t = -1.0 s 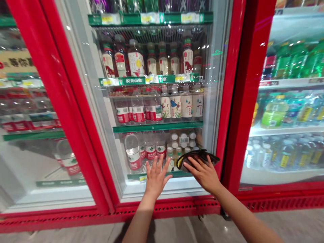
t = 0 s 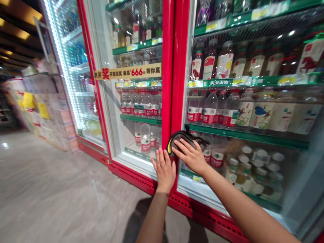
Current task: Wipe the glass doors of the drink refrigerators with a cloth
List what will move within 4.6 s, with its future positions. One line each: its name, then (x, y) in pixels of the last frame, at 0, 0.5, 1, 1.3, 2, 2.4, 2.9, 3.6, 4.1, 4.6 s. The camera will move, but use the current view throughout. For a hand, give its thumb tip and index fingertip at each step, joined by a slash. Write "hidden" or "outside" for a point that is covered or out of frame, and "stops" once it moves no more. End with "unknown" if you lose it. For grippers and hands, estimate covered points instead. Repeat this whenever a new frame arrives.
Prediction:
black cleaning cloth: (184, 142) (185, 98) (189, 5) outside outside outside outside hidden hidden hidden
red-framed glass refrigerator door: (240, 95) (240, 95) (240, 95) (240, 95) (240, 95) (240, 95) outside hidden hidden hidden
left hand: (172, 162)/(167, 150) (174, 123)/(170, 106) (175, 41)/(171, 3) outside outside outside outside unknown
right hand: (181, 154)/(172, 149) (179, 112)/(170, 105) (181, 22)/(170, 12) outside outside outside outside unknown

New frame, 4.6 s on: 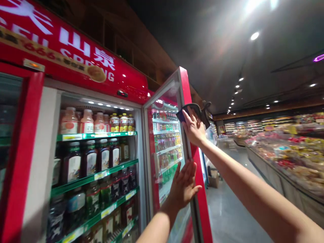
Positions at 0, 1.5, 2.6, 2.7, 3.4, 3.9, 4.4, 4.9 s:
black cleaning cloth: (193, 117) (193, 119) (190, 115) (181, 119) (176, 127) (164, 130) (156, 124) (153, 124)
red-framed glass refrigerator door: (175, 186) (171, 149) (168, 149) (167, 151) (168, 151) (168, 150) (168, 149) (164, 150)
left hand: (198, 186)/(196, 166) (178, 145)/(179, 138) (170, 142)/(168, 135) (171, 142)/(168, 135) (167, 143)/(164, 136) (163, 144)/(160, 137) (161, 148)/(158, 140) (163, 160)/(160, 148)
right hand: (184, 122)/(182, 109) (185, 120)/(185, 114) (184, 116)/(187, 109) (176, 121)/(177, 113) (173, 128)/(171, 123) (161, 131)/(159, 126) (152, 127)/(151, 123) (148, 127)/(147, 123)

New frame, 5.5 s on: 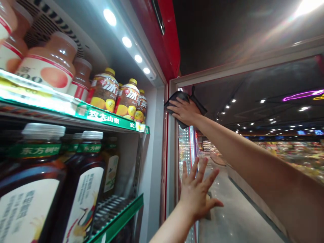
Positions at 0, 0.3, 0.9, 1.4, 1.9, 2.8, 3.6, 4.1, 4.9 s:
black cleaning cloth: (184, 108) (183, 120) (198, 140) (207, 120) (240, 115) (258, 112) (313, 127) (314, 138) hidden
red-framed glass refrigerator door: (243, 179) (246, 183) (258, 194) (259, 192) (252, 190) (242, 179) (238, 176) (243, 174) hidden
left hand: (224, 208)/(218, 170) (225, 210)/(215, 170) (196, 174)/(182, 152) (199, 166)/(187, 144) (217, 165)/(207, 141) (240, 163)/(235, 138) (253, 171)/(248, 144) (271, 162)/(265, 136) unknown
right hand: (172, 113)/(167, 107) (174, 126)/(166, 120) (188, 145)/(181, 138) (196, 129)/(192, 119) (225, 121)/(221, 110) (242, 118)/(239, 102) (284, 121)/(293, 105) (289, 133)/(289, 117) unknown

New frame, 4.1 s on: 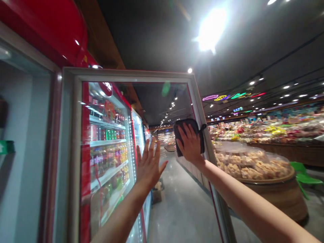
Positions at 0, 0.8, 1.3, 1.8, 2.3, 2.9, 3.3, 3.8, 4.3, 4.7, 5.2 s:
black cleaning cloth: (188, 137) hidden hidden (184, 151) (193, 150) (171, 144) (170, 156) (202, 192) (181, 154) (192, 174) (171, 209)
red-framed glass refrigerator door: (144, 179) hidden hidden (161, 189) (160, 195) (160, 199) (151, 191) (149, 184) (151, 187) (153, 194) (150, 196)

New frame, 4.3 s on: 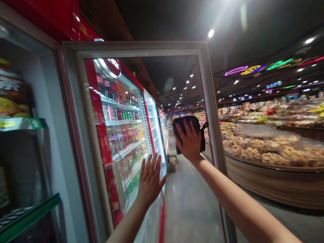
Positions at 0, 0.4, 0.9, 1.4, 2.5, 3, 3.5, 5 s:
black cleaning cloth: (188, 134) (199, 154) (177, 181) (147, 151) (101, 108) (105, 150) (117, 200) (147, 207)
red-framed glass refrigerator door: (157, 162) (160, 167) (158, 169) (156, 179) (158, 182) (165, 177) (164, 172) (170, 173)
left hand: (166, 173)/(161, 157) (152, 188)/(147, 172) (143, 192)/(136, 174) (132, 193)/(123, 173) (112, 199)/(96, 180) (114, 205)/(99, 184) (102, 226)/(77, 213) (122, 213)/(114, 189)
right hand: (177, 141)/(176, 128) (192, 159)/(186, 150) (171, 188)/(161, 185) (141, 165)/(133, 154) (87, 116)/(80, 105) (89, 166)/(81, 159) (105, 224)/(90, 225) (143, 220)/(129, 218)

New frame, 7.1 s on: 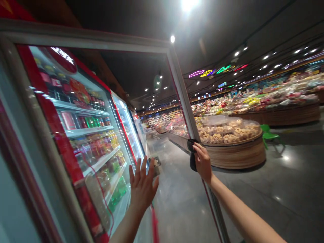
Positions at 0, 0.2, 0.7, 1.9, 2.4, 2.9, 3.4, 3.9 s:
black cleaning cloth: (195, 155) (200, 139) (182, 86) (199, 175) (182, 186) (178, 191) (171, 176) (172, 174)
red-framed glass refrigerator door: (129, 155) (126, 154) (122, 154) (135, 148) (135, 152) (137, 159) (144, 157) (148, 158)
left hand: (158, 176)/(154, 160) (159, 176)/(154, 161) (160, 172)/(155, 157) (168, 186)/(168, 171) (162, 195)/(161, 179) (153, 208)/(149, 190) (144, 220)/(139, 200) (134, 230)/(130, 210)
right hand: (197, 154)/(193, 145) (194, 141)/(194, 131) (181, 89)/(178, 79) (192, 176)/(193, 163) (177, 193)/(173, 181) (172, 199)/(166, 189) (163, 186)/(159, 173) (162, 182)/(160, 169)

